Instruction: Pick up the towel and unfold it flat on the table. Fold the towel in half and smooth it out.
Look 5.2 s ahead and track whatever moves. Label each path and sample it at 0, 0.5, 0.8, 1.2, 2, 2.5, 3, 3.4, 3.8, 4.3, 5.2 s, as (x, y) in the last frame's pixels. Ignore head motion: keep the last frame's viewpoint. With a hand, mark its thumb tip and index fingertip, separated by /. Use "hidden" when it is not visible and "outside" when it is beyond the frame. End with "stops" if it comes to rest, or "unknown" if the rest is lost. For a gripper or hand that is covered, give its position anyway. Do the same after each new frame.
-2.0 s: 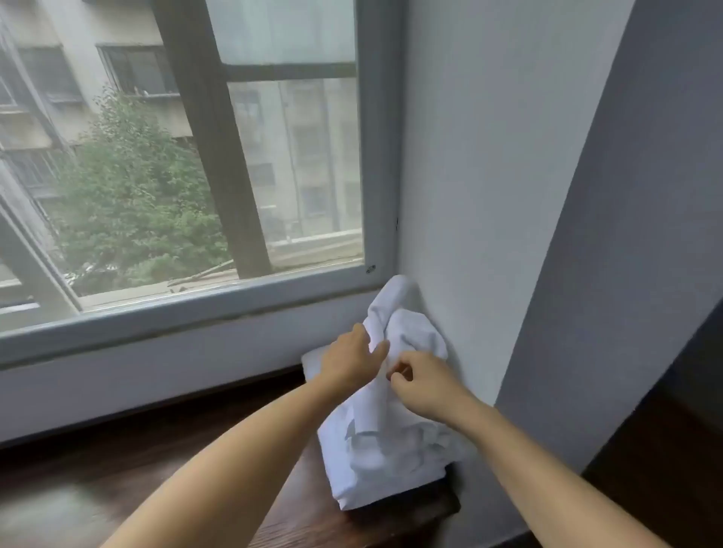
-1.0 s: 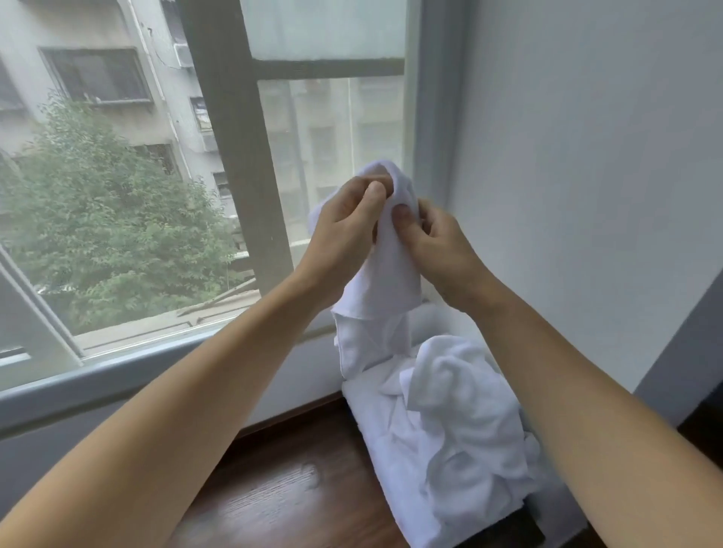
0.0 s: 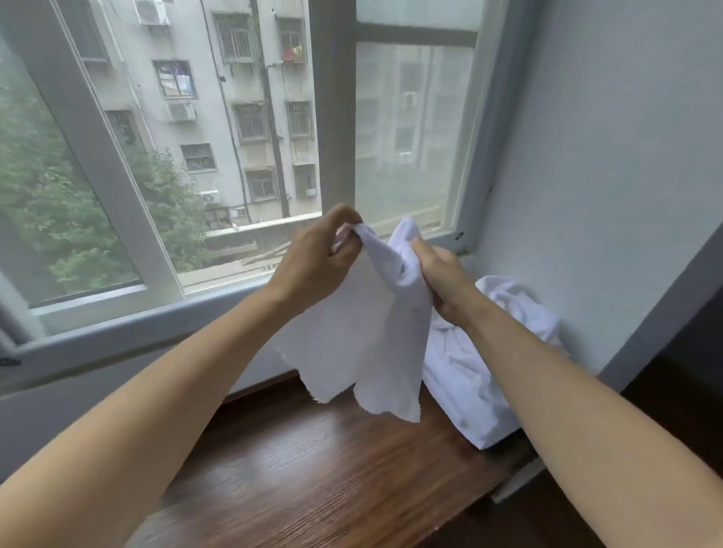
white towel: (367, 322) (370, 349) (399, 370) (415, 365) (373, 371) (305, 342) (263, 235) (295, 325) (336, 438) (340, 470) (326, 460)
left hand: (358, 231)/(357, 232) (405, 271)/(394, 271) (405, 290)/(405, 285) (382, 335)/(372, 330) (293, 362)/(288, 376) (161, 285)/(144, 309) outside (6, 243)/(12, 271) (170, 425)/(165, 451) (245, 450)/(248, 471) (249, 460)/(256, 465)
right hand: (411, 237)/(400, 261) (408, 312)/(407, 323) (396, 311)/(390, 277) (402, 288)/(409, 289) (378, 267)/(376, 272) (374, 233)/(376, 237) outside/(390, 5) (416, 155)/(417, 173) (403, 292)/(404, 307) (378, 374)/(387, 388) (338, 372)/(338, 379)

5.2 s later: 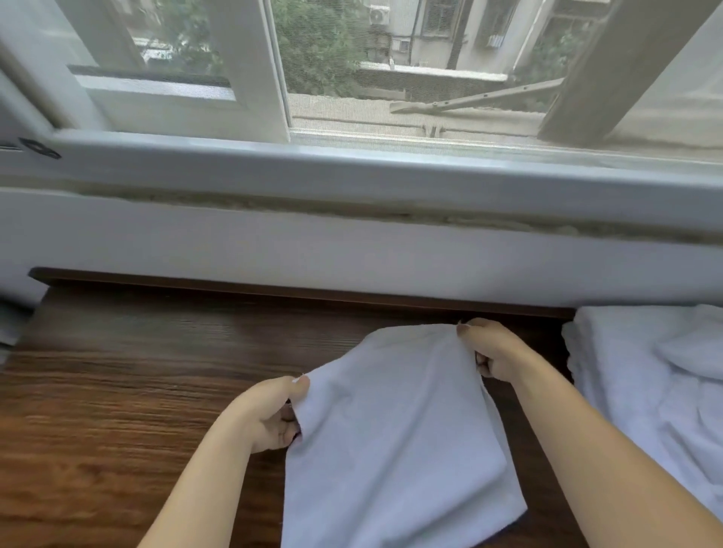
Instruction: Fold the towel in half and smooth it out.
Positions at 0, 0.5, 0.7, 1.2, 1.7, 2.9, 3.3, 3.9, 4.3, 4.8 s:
white towel: (398, 438) (396, 442) (397, 440) (396, 438) (392, 443) (433, 391) (438, 415) (386, 500) (381, 474) (387, 472)
left hand: (310, 386)/(315, 395) (308, 355)/(310, 371) (318, 343)/(319, 360) (307, 343)/(307, 338) (273, 349)/(270, 336) (153, 239)/(149, 269) (172, 371)/(181, 382) (251, 450)/(258, 450) (266, 417)/(272, 420) (278, 417)/(264, 403)
right hand: (458, 330)/(454, 338) (469, 328)/(469, 329) (469, 327)/(469, 327) (479, 326)/(479, 324) (504, 321)/(498, 323) (682, 233)/(662, 237) (662, 356)/(648, 351) (506, 440)/(500, 444) (483, 415)/(480, 418) (479, 414)/(486, 409)

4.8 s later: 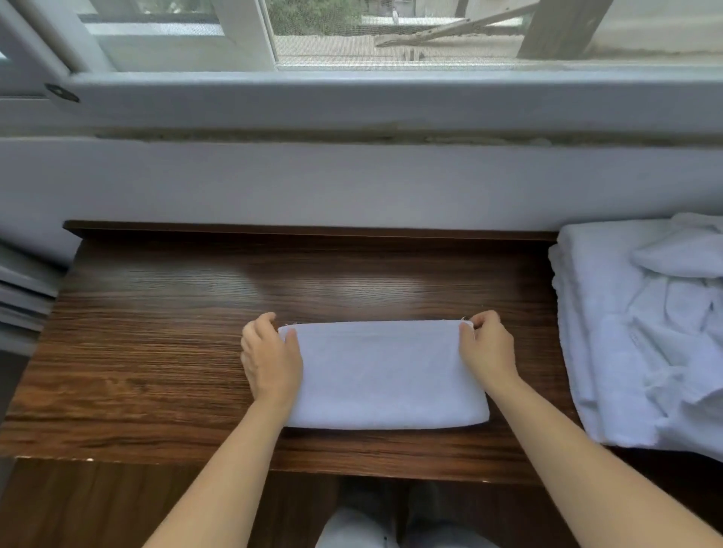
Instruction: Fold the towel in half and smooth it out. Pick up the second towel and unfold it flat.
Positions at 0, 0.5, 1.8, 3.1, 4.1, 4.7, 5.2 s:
white towel: (384, 375) (378, 375) (380, 371) (181, 287) stops
left hand: (288, 333)/(275, 323) (362, 381)/(348, 336) (305, 344)/(292, 355) (74, 245)/(77, 262) (130, 277)/(124, 242) (143, 282)/(131, 249) (347, 296)/(357, 294)
right hand: (466, 326)/(473, 323) (369, 376)/(375, 333) (441, 351)/(453, 346) (235, 249)/(238, 262) (171, 286)/(182, 251) (185, 286)/(206, 257) (347, 306)/(355, 296)

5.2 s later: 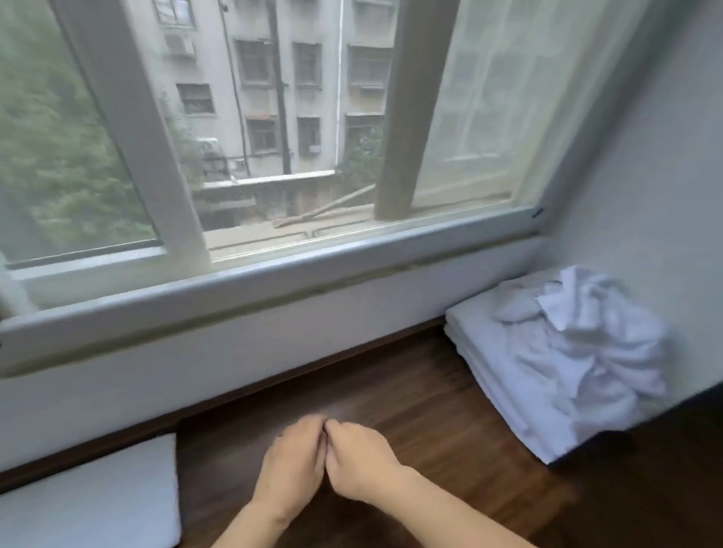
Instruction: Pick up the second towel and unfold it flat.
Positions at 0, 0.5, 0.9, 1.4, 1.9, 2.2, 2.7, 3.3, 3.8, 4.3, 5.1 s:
white towel: (604, 325) (604, 325) (602, 322) (631, 324) (591, 153) (429, 243) (238, 315) (347, 397) (315, 354) (326, 357) (382, 364)
left hand: (326, 432)/(331, 427) (538, 336)/(537, 339) (606, 288)/(591, 294) (628, 236)/(621, 240) outside outside (4, 137)/outside (340, 206)/(314, 114) (255, 157)/(250, 142) (139, 233)/(124, 244) outside
right hand: (331, 442)/(330, 430) (552, 346)/(536, 341) (630, 284)/(622, 285) (674, 233)/(676, 246) outside (521, 77)/(535, 86) (454, 190)/(499, 198) (314, 92)/(302, 28) (380, 319)/(403, 307) (403, 158)/(405, 181) (578, 147)/(547, 173)

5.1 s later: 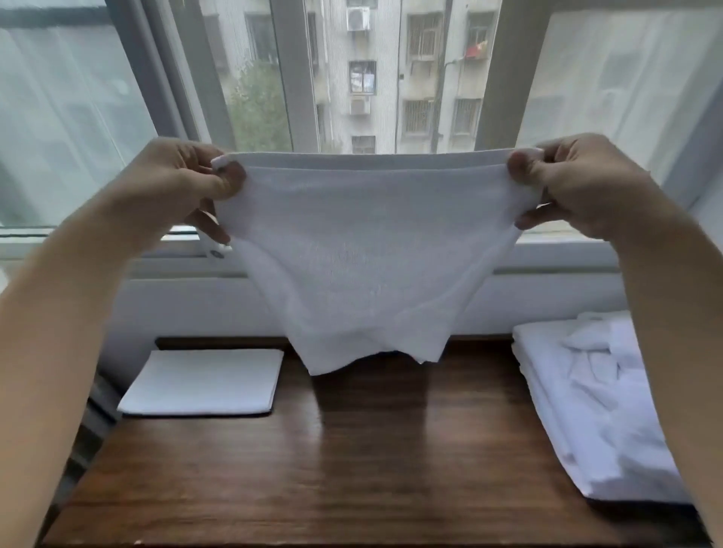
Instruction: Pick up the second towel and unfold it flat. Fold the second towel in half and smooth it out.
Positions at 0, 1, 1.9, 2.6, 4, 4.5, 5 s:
white towel: (373, 258) (374, 433) (373, 424) (374, 338) (378, 321) (378, 340) (398, 327)
left hand: (256, 179)/(246, 198) (312, 355)/(306, 370) (319, 355)/(324, 359) (297, 302)/(298, 296) (356, 263)/(353, 264) (353, 309)/(336, 313) (320, 375)/(322, 384)
right hand: (506, 157)/(502, 175) (440, 363)/(438, 377) (430, 357)/(426, 358) (461, 297)/(459, 297) (410, 252)/(405, 256) (374, 279)/(395, 291) (410, 255)/(419, 262)

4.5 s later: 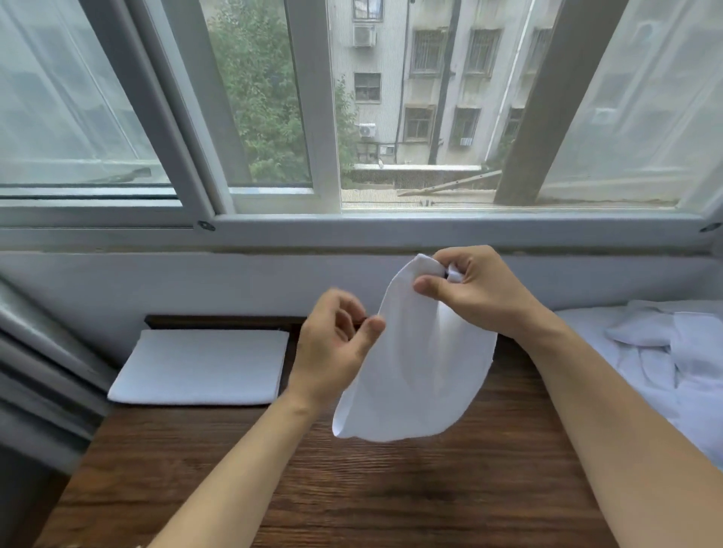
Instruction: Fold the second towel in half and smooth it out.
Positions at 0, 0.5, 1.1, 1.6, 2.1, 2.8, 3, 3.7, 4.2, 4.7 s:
white towel: (416, 356) (434, 328) (419, 333) (411, 322) (404, 284) (401, 302) (397, 362) (396, 400) stops
left hand: (383, 315)/(360, 317) (335, 375)/(337, 384) (440, 297)/(411, 234) (346, 243)/(350, 249) (295, 228)/(302, 245) (297, 261)/(308, 271) (292, 350)/(299, 361) (313, 358)/(313, 365) (321, 357)/(312, 362) (385, 402)/(376, 372)
right hand: (413, 277)/(437, 289) (459, 243)/(471, 253) (405, 257)/(409, 264) (458, 210)/(469, 227) (518, 231)/(519, 223) (517, 262)/(510, 267) (515, 362)/(506, 364) (477, 366)/(471, 379) (461, 362)/(464, 371) (391, 402)/(399, 367)

